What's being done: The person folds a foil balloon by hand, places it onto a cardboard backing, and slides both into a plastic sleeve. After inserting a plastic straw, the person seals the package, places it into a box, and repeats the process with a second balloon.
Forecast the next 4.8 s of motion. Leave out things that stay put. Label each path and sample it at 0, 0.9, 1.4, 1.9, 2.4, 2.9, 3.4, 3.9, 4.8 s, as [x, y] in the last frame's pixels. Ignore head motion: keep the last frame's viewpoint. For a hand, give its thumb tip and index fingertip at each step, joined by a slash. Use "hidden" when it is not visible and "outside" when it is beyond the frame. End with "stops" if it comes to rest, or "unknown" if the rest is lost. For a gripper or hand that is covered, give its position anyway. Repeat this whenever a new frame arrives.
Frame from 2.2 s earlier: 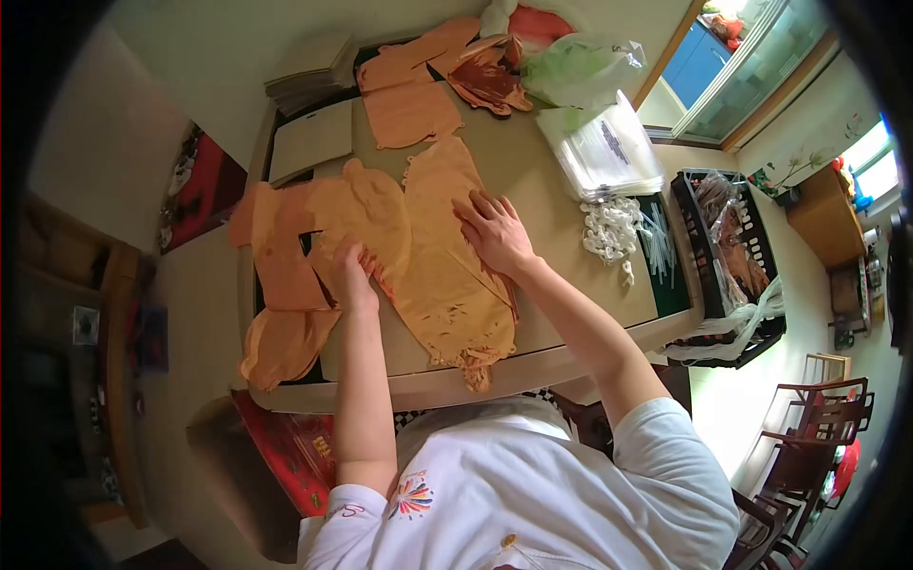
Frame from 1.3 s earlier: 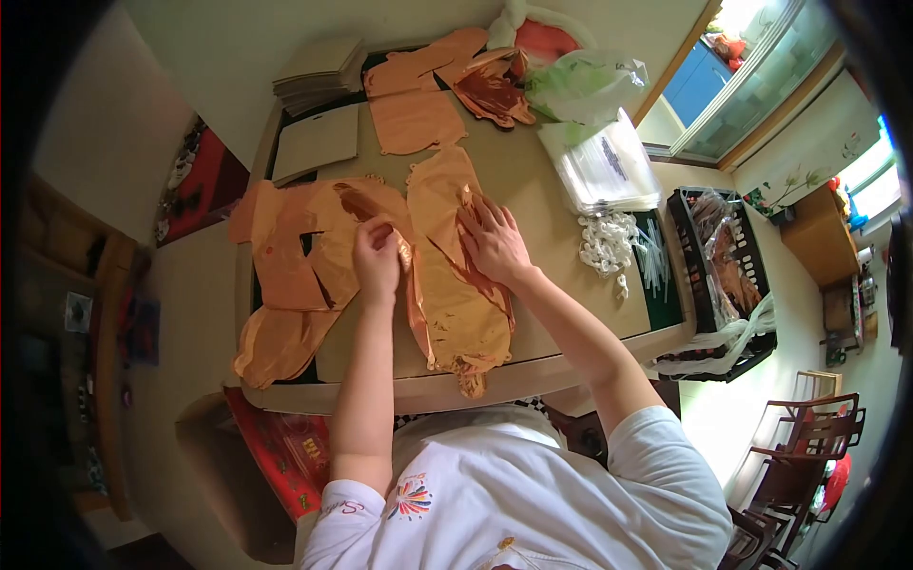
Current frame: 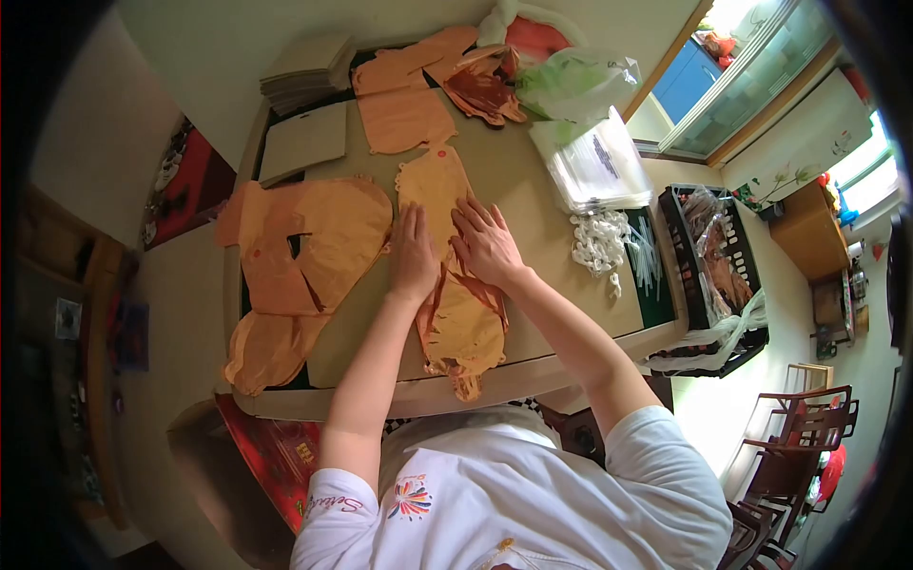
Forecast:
left hand: [432, 234]/[420, 208] [430, 246]/[421, 221] [407, 255]/[409, 230] [422, 297]/[423, 269] [422, 359]/[419, 324] [443, 241]/[434, 212] [447, 242]/[435, 211] [442, 283]/[437, 245] [443, 257]/[443, 232]

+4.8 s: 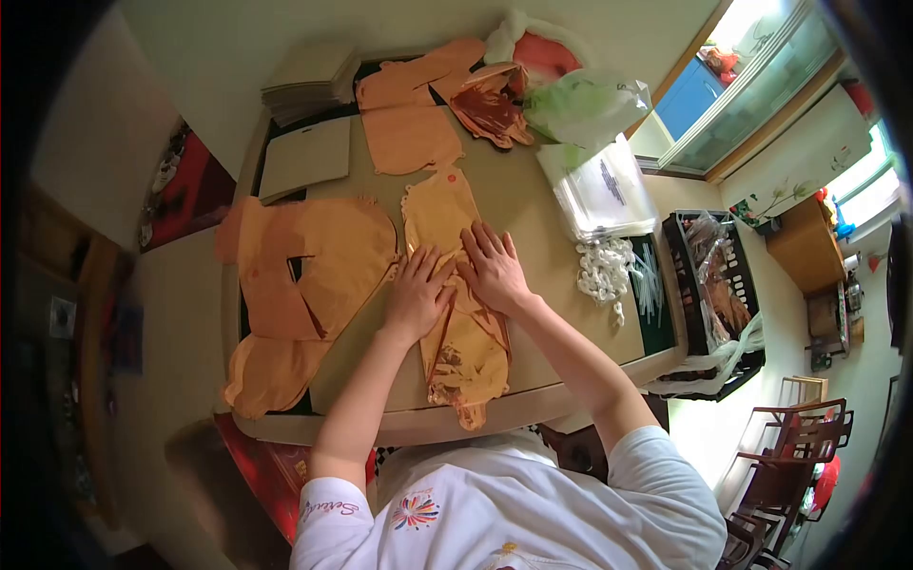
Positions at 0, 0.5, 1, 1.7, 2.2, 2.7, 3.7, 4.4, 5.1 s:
copper foil balloon: [454, 292] [452, 290] [455, 294] [448, 246] [448, 246] [448, 246] [462, 325] [460, 330] [465, 333]
cardboard backing card: [305, 157] [305, 157] [310, 155] [346, 156] [455, 306] [458, 316] [470, 321] stops
left hand: [449, 286]/[449, 260] [451, 288]/[450, 259] [450, 291]/[447, 269] [438, 279]/[433, 257] [446, 332]/[448, 307] [452, 328]/[455, 303] [461, 335]/[457, 300] [403, 317]/[402, 293] [461, 309]/[453, 277]
right hand: [463, 263]/[469, 230] [406, 166]/[406, 158] [349, 165]/[363, 169] [394, 158]/[394, 163] [531, 324]/[539, 311] [483, 315]/[480, 282] [513, 274]/[499, 270] [466, 305]/[454, 284] [505, 357]/[491, 338]

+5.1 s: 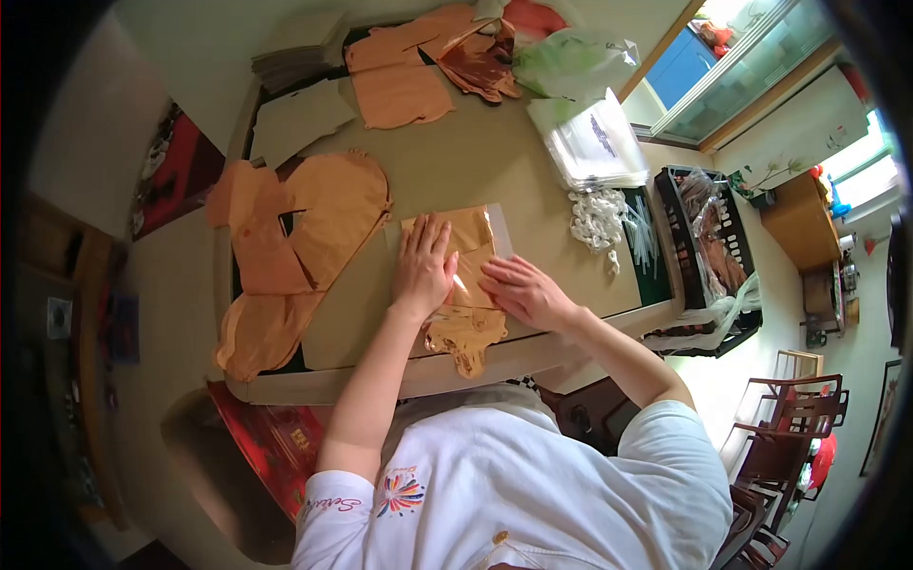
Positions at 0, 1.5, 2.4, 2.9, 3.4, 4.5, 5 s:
copper foil balloon: [458, 278] [461, 278] [458, 260] [457, 243] [457, 225] stops
cardboard backing card: [459, 261] [467, 261] [490, 238] [598, 283] [475, 305] [466, 310] [466, 313]
left hand: [453, 254]/[445, 223] [447, 254]/[449, 236] [443, 233]/[444, 214] [484, 270]/[488, 255] [445, 306]/[449, 286] [422, 191]/[416, 191] [425, 228]/[417, 227]
right hand: [500, 302]/[485, 282] [504, 283]/[494, 253] [507, 223]/[514, 223] [654, 271]/[656, 269] [527, 298]/[534, 289] [491, 300]/[491, 266] [514, 295]/[528, 279]

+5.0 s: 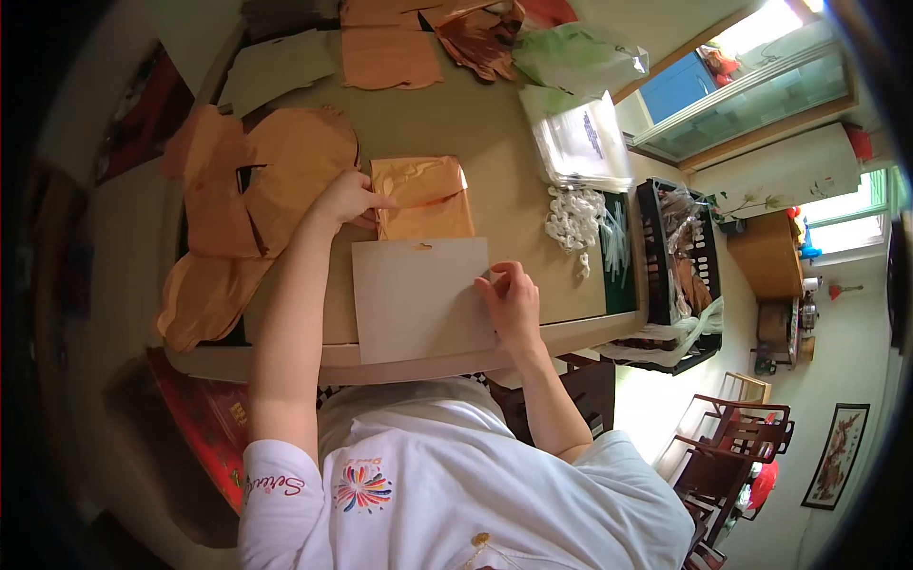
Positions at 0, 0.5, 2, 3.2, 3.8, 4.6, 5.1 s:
copper foil balloon: [422, 201] [421, 188] [423, 179] [430, 263] stops
cardboard backing card: [424, 299] [428, 280] [423, 274] [425, 310] stops
left hand: [391, 202]/[383, 199] [389, 197]/[378, 198] [394, 173]/[388, 174] [386, 270]/[387, 263] [405, 236]/[399, 203] [402, 281]/[386, 233] [399, 280]/[386, 233]
right hand: [477, 286]/[494, 271] [493, 257]/[501, 252] [432, 292]/[422, 255] [470, 234]/[463, 212] [432, 271]/[422, 234] [467, 254]/[480, 217] [497, 340]/[496, 311]

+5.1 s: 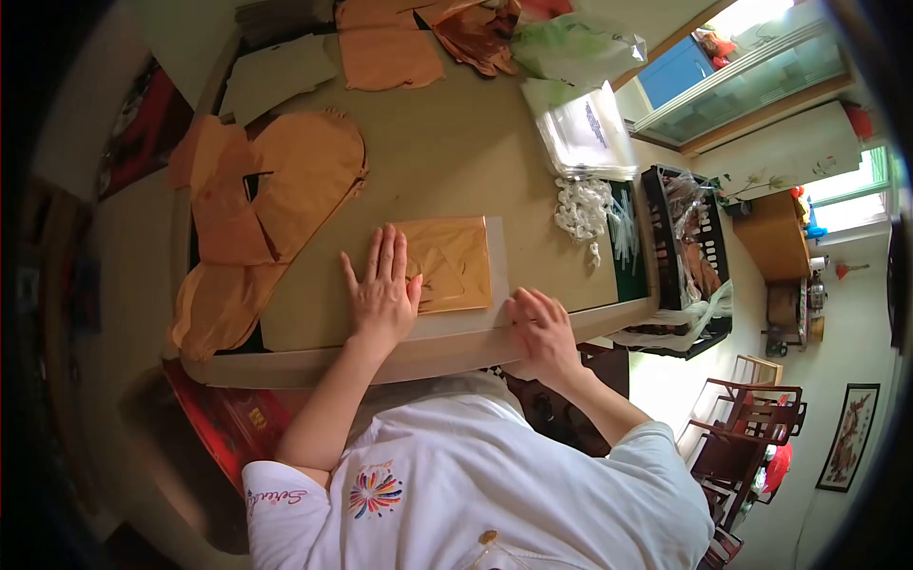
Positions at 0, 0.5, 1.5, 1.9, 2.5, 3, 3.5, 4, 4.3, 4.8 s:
copper foil balloon: [441, 265] [440, 266] [440, 263] [438, 261] [447, 251] [458, 254] [458, 254] [453, 254] stops
cardboard backing card: [444, 288] [443, 290] [585, 207] [440, 248] [446, 251] [453, 247] stops
left hand: [414, 278]/[399, 233] [419, 278]/[398, 232] [430, 290]/[407, 236] [443, 310]/[445, 267] [387, 260]/[383, 220] [417, 203]/[407, 182] [416, 213]/[419, 185] [452, 257]/[431, 208] [454, 258]/[429, 207] unknown
right hand: [514, 333]/[511, 304] [502, 297]/[512, 286] [646, 211]/[648, 203] [493, 216]/[488, 206] [448, 237]/[443, 205] [460, 237]/[457, 205] [453, 247]/[444, 221] [464, 244]/[470, 203] [484, 237]/[497, 199] [477, 258]/[485, 216]

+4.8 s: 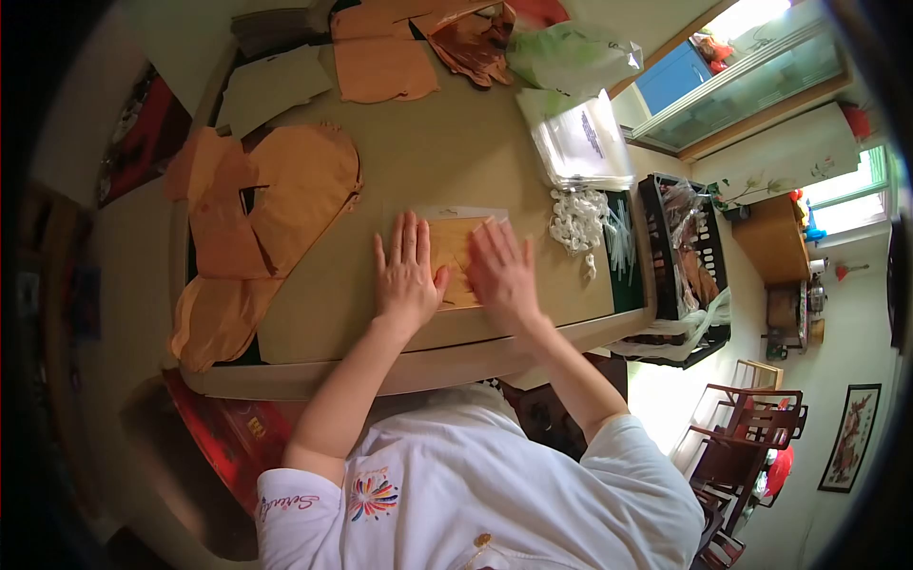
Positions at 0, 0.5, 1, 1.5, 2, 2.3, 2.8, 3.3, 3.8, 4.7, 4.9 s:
copper foil balloon: [447, 264] [453, 264] [450, 263] [451, 264] [453, 263] [512, 258] [533, 283] [532, 289] [466, 295] [468, 296] [459, 284]
cardboard backing card: [448, 259] [448, 259] [448, 259] [448, 259] [455, 259] [511, 253] [533, 277] [531, 285] [461, 291] [461, 294] [451, 282]
clear plastic sleeve with printed text: [579, 137] [579, 137] [577, 131] [434, 150] [436, 149] [436, 149] [443, 182] [447, 185] [442, 203] stops
right hand: [471, 271]/[479, 230] [569, 191]/[579, 182] [586, 139]/[580, 132] [489, 183]/[492, 174] [490, 243]/[490, 233] [553, 246]/[551, 239] [572, 268]/[573, 256] [571, 270]/[576, 254] [502, 276]/[519, 248] [502, 273]/[511, 252] [492, 262]/[506, 240]

